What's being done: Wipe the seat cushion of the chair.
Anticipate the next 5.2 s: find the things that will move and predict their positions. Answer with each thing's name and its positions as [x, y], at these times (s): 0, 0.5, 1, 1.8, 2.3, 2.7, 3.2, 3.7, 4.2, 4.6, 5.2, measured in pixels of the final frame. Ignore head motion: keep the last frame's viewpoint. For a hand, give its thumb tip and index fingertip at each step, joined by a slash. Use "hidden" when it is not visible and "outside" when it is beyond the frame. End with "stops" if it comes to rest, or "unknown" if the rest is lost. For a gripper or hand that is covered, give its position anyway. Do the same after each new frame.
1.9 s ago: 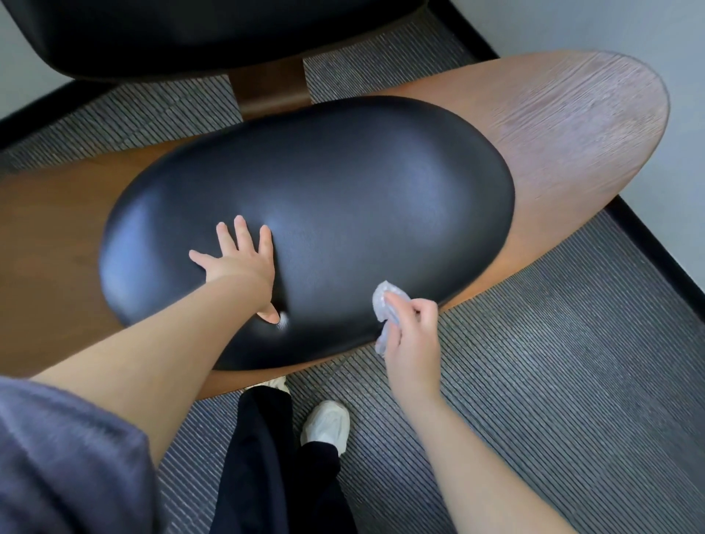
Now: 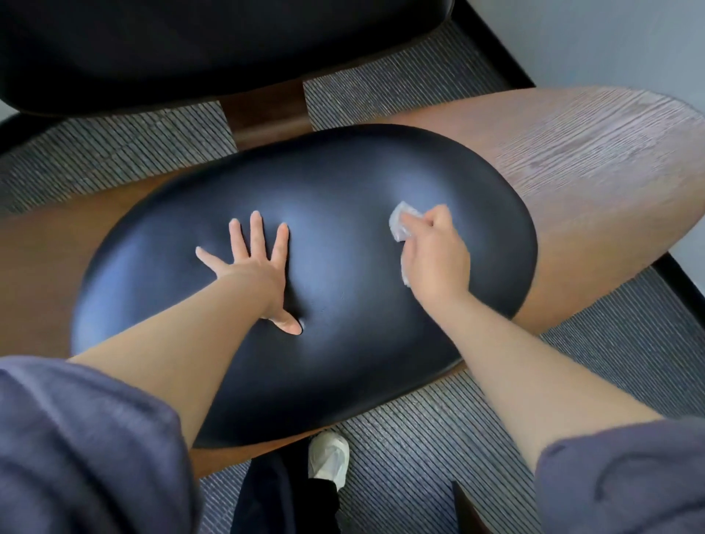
small light gray cleaning cloth: [403, 225] [350, 234] [361, 197] [335, 135] [317, 124] [340, 117] [358, 126] [379, 124] [349, 143] [367, 158] [402, 145]
left hand: [302, 333]/[279, 225] [303, 334]/[278, 226] [305, 331]/[277, 225] [311, 269]/[267, 181] [311, 271]/[265, 184] [312, 272]/[264, 184] [312, 272]/[264, 184] [314, 269]/[264, 180] [313, 269]/[264, 180] [312, 270]/[267, 178] [325, 276]/[282, 188]
right hand: [418, 234]/[409, 212] [370, 241]/[357, 231] [370, 203]/[347, 201] [351, 143]/[339, 132] [338, 131]/[327, 131] [360, 115]/[356, 118] [374, 121]/[370, 119] [397, 120]/[393, 117] [369, 145]/[355, 146] [388, 163]/[366, 158] [415, 158]/[404, 150]

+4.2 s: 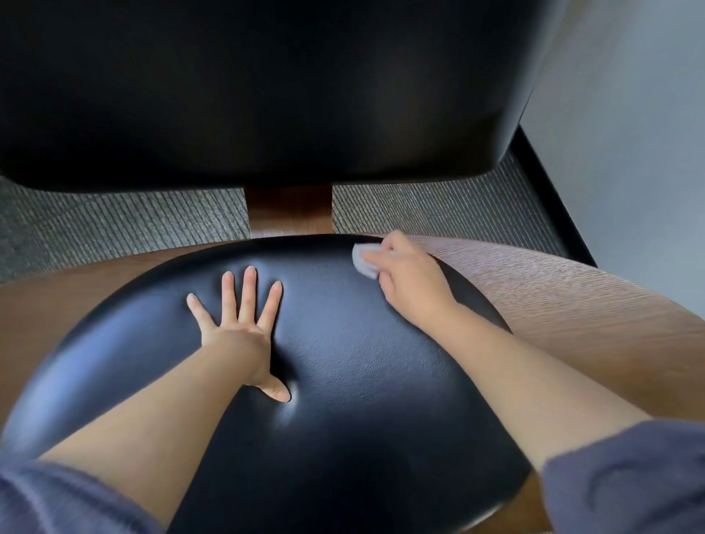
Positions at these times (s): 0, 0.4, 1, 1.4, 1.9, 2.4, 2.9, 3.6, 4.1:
small light gray cleaning cloth: [366, 260] [381, 282] [420, 278] [456, 284] [476, 295] [406, 355] [455, 322] [507, 321] [514, 349]
left hand: [296, 395]/[268, 282] [295, 395]/[272, 281] [307, 402]/[285, 293] [317, 418]/[306, 306] [327, 434]/[321, 319] [324, 432]/[321, 323] stops
right hand: [386, 268]/[371, 263] [401, 295]/[380, 281] [431, 296]/[421, 281] [469, 300]/[461, 288] [487, 308]/[477, 297] [417, 377]/[405, 352] [467, 352]/[459, 332] [530, 349]/[516, 319] [529, 381]/[518, 345]

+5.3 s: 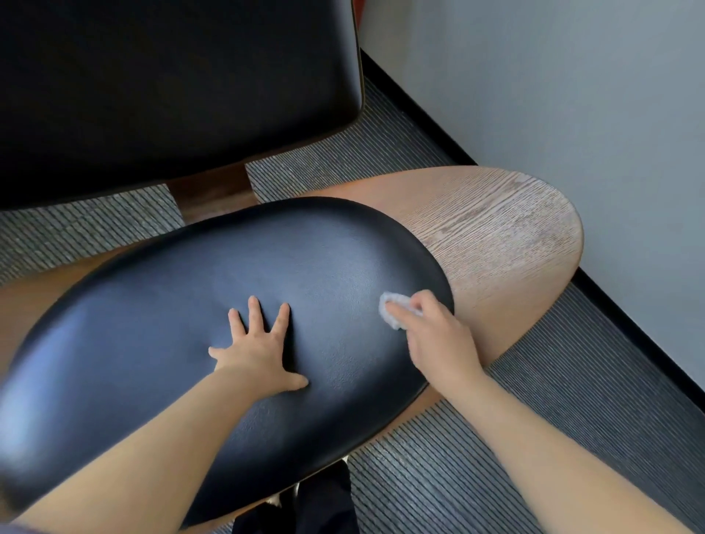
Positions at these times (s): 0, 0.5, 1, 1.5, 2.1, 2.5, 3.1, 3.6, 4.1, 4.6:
small light gray cleaning cloth: [394, 308] [397, 304] [387, 337] [437, 333] [348, 443] [422, 375] [408, 234] [330, 191] [345, 189] [375, 201]
left hand: [307, 382]/[286, 302] [302, 401]/[289, 307] [299, 402]/[291, 314] [301, 405]/[292, 315] [282, 430]/[286, 342] [272, 444]/[280, 358] [369, 333]/[340, 267] [374, 297]/[309, 233] stops
right hand: [411, 329]/[391, 307] [404, 316]/[390, 293] [393, 373]/[384, 344] [436, 367]/[443, 329] [339, 463]/[350, 436] [431, 388]/[431, 362] [431, 236]/[413, 226] [335, 186]/[343, 184] [357, 180]/[349, 192] [390, 194]/[377, 202]

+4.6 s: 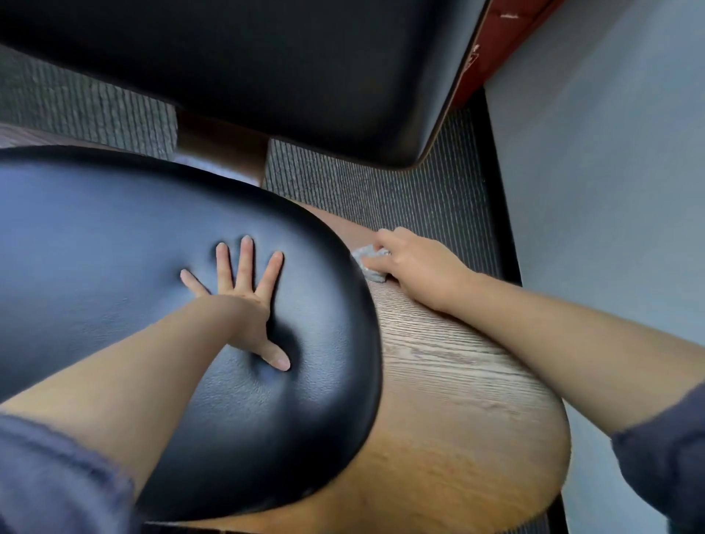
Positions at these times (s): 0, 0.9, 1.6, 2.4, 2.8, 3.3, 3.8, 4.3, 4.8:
small light gray cleaning cloth: [371, 262] [387, 422] [270, 522] [292, 521] [352, 499] [392, 447] [392, 420] [401, 343] [373, 262]
left hand: [295, 370]/[273, 252] [209, 467]/[221, 354] [190, 482]/[209, 371] [222, 485]/[240, 383] [254, 486]/[262, 383] [284, 465]/[279, 362] [324, 422]/[308, 304] [323, 382]/[306, 269] [320, 369]/[298, 257]
right hand: [392, 266]/[372, 264] [407, 485]/[389, 423] outside outside/[299, 531] [390, 533]/[355, 513] [378, 470]/[381, 439] [395, 446]/[394, 436] [408, 359]/[400, 351] [378, 270]/[368, 269]

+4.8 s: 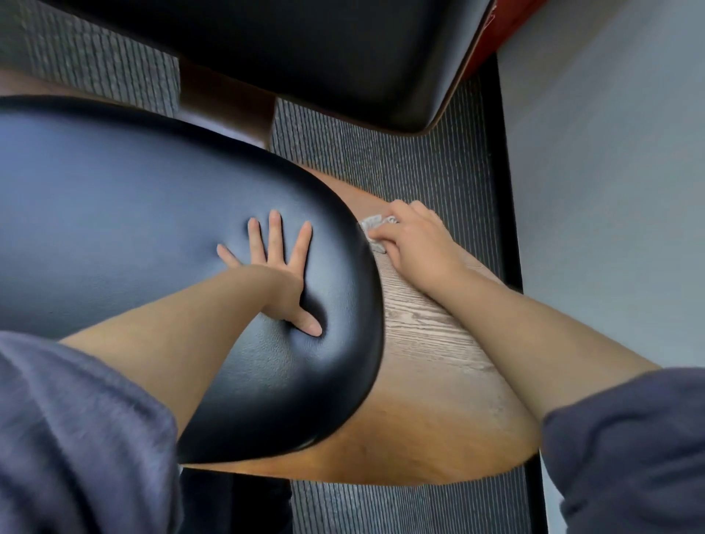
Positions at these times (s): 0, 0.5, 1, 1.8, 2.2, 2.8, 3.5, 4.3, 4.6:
small light gray cleaning cloth: [377, 231] [369, 202] [431, 230] [445, 302] [431, 360] [370, 435] [380, 451] [516, 431] [464, 427]
left hand: [322, 333]/[303, 223] [323, 337]/[299, 227] [323, 335]/[300, 225] [324, 341]/[299, 256] [300, 424]/[297, 319] [286, 428]/[293, 338] [283, 424]/[288, 342] [341, 396]/[304, 329] [370, 380]/[338, 318]
right hand: [382, 240]/[372, 238] [375, 207]/[364, 210] [425, 255]/[410, 256] [437, 354]/[414, 341] [421, 395]/[395, 373] [360, 484]/[340, 458] [374, 495]/[350, 468] [525, 467]/[505, 467] [467, 458]/[463, 471]

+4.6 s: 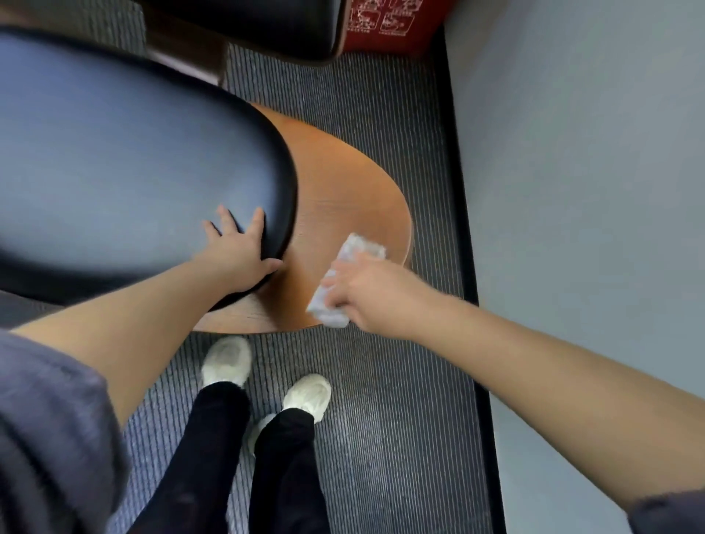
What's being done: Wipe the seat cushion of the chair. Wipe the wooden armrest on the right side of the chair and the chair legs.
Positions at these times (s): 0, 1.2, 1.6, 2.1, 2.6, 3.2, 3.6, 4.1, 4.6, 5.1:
small light gray cleaning cloth: [345, 280] [287, 124] [318, 139] [373, 180] [392, 220] [340, 306] [338, 329] [377, 300] [390, 299] [396, 285]
left hand: [280, 257]/[257, 206] [309, 214]/[256, 163] [312, 213]/[259, 163] [306, 232]/[260, 176] [257, 303]/[247, 237] [193, 331]/[201, 284] [297, 324]/[308, 305] [379, 337]/[362, 301] [385, 312]/[398, 309] [406, 305]/[385, 302]
right hand: [345, 303]/[343, 316] [294, 116]/[296, 133] [322, 141]/[318, 135] [377, 205]/[373, 169] [391, 252]/[394, 213] [323, 321]/[340, 294] [339, 314]/[316, 320] [400, 294]/[368, 288] [404, 283]/[378, 280] [406, 277]/[377, 258]

